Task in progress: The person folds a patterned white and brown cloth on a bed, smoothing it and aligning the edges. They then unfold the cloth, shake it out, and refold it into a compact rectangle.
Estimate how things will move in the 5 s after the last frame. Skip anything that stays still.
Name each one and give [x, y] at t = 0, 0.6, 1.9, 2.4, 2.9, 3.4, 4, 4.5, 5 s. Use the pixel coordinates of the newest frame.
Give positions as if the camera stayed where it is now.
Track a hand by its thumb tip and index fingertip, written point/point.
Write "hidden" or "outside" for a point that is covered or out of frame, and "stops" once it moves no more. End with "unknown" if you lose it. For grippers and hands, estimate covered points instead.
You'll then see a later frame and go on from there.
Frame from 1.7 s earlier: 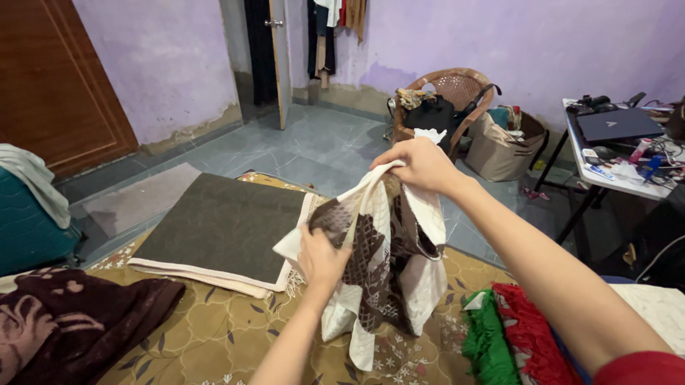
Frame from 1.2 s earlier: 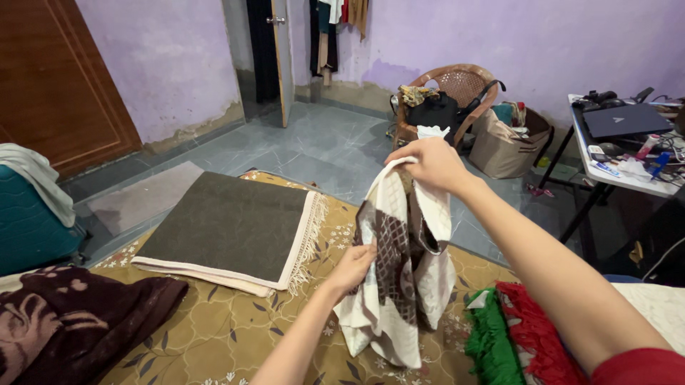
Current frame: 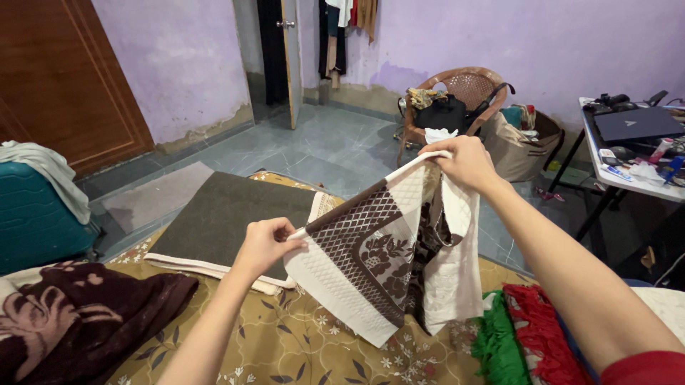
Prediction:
white and brown floral patterned cloth: [394, 251] [382, 256] [316, 266] [326, 265] [315, 293] [315, 292] [317, 215] [314, 310] [310, 319]
left hand: [302, 243]/[294, 236] [270, 229]/[268, 220] [123, 192]/[119, 190] [141, 196]/[136, 196] [157, 227]/[153, 232] [177, 229]/[168, 230] [132, 217]/[125, 214] [178, 357]/[176, 350] [200, 353]/[197, 351]
right hand: [439, 161]/[424, 150] [426, 169]/[413, 160] [473, 177]/[470, 170] [467, 164]/[478, 159] [461, 198]/[464, 191] [433, 200]/[426, 192] [497, 202]/[482, 197] [459, 314]/[451, 315] [430, 321]/[433, 320]

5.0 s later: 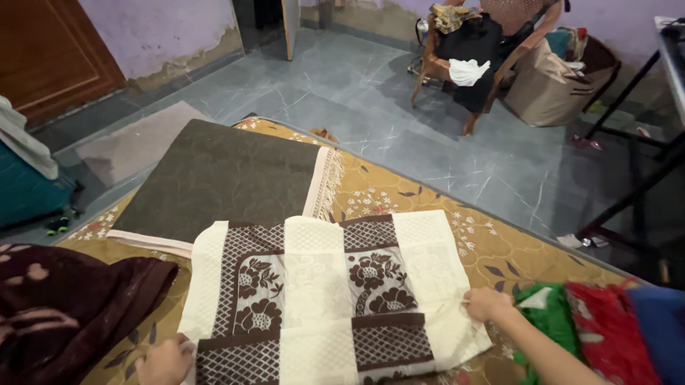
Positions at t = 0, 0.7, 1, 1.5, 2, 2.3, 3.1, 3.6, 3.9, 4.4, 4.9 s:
white and brown floral patterned cloth: [319, 305] [322, 290] [328, 288] [327, 286] [325, 280] [324, 286] [323, 308] [331, 317] [330, 320] [332, 322] [330, 311]
left hand: [189, 347]/[186, 342] [209, 227]/[196, 228] [223, 220]/[205, 223] [215, 227]/[207, 228] [314, 265]/[307, 246] [237, 284]/[216, 267] [241, 361]/[237, 345] outside outside outside [193, 378]/[175, 370]
right hand: [464, 307]/[465, 304] [435, 216]/[449, 216] [442, 209]/[447, 214] [445, 209]/[450, 214] [336, 268]/[336, 247] [428, 251]/[436, 230] [437, 332]/[439, 310] outside outside [494, 383]/[493, 375] [481, 339]/[485, 332]

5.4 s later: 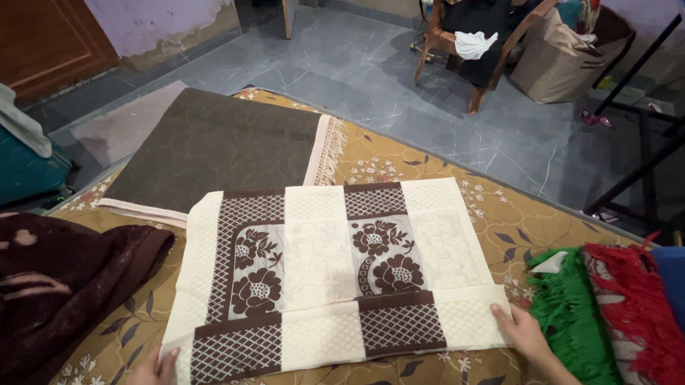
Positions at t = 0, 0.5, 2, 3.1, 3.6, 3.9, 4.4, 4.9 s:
white and brown floral patterned cloth: [327, 278] [329, 297] [328, 291] [326, 287] [328, 280] [332, 277] [324, 283] [327, 294]
left hand: [178, 347]/[164, 339] [175, 345]/[164, 339] [180, 295]/[167, 304] [202, 237]/[178, 240] [208, 224]/[184, 228] [300, 243]/[279, 226] [242, 259]/[227, 241] [282, 313]/[272, 286]
right hand: [494, 308]/[497, 312] [498, 320]/[497, 329] [468, 244]/[479, 239] [457, 212]/[475, 211] [450, 197]/[462, 198] [386, 232]/[383, 209] [421, 227]/[428, 205] [394, 293]/[404, 267]

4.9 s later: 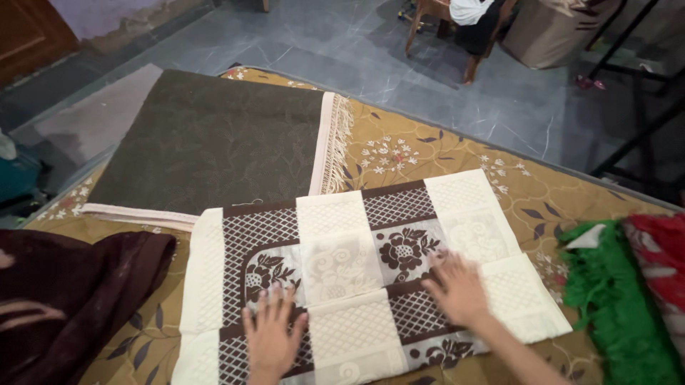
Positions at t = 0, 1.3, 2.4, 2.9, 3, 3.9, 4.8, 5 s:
white and brown floral patterned cloth: [351, 289] [358, 291] [357, 290] [350, 275] [351, 274] [347, 258] [347, 252] [348, 253]
left hand: [305, 314]/[289, 286] [244, 337]/[259, 319] [207, 338]/[197, 335] [201, 302]/[185, 299] [211, 316]/[193, 311] [189, 237]/[187, 241] [262, 233]/[230, 228] [360, 276]/[350, 248]
right hand: [423, 282]/[431, 252] [495, 281]/[490, 273] [502, 273]/[510, 267] [498, 245]/[503, 223] [497, 245]/[508, 219] [495, 183]/[493, 190] [445, 197]/[461, 177] [366, 273]/[367, 247]

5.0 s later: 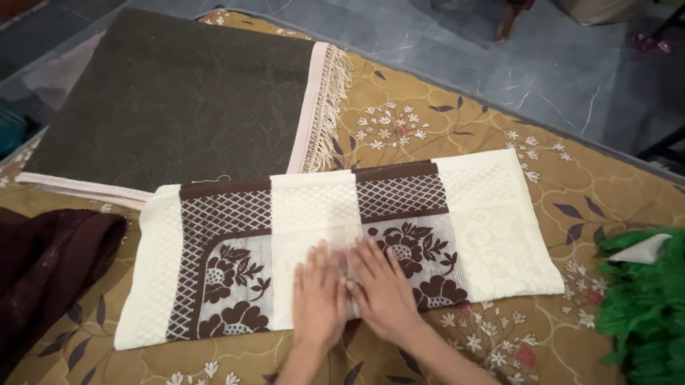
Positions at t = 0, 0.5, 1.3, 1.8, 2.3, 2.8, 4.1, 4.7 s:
white and brown floral patterned cloth: [326, 251] [328, 250] [332, 245] [327, 242] [331, 246] [334, 248] [367, 289] [368, 288]
left hand: [339, 279]/[329, 245] [308, 274]/[285, 246] [301, 193]/[299, 176] [293, 182]/[285, 171] [158, 280]/[119, 278] [158, 301]/[151, 300] [180, 354]/[153, 352] outside
right hand: [346, 279]/[350, 245] [465, 236]/[484, 207] [365, 187]/[365, 169] [366, 173]/[372, 165] [506, 244]/[543, 218] [529, 262]/[541, 235] [324, 322]/[333, 279] [323, 325]/[331, 281]

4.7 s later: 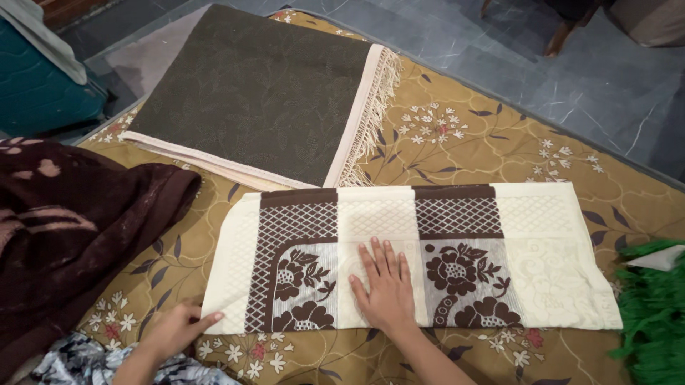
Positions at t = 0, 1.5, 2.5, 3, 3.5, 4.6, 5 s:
left hand: [220, 317]/[212, 321] [239, 200]/[225, 193] [280, 259]/[253, 237] stops
right hand: [354, 278]/[364, 244] [353, 275]/[363, 241] [315, 202]/[322, 187] [308, 192]/[313, 183] [272, 201]/[272, 190] [424, 206]/[432, 178] [414, 233]/[425, 203]

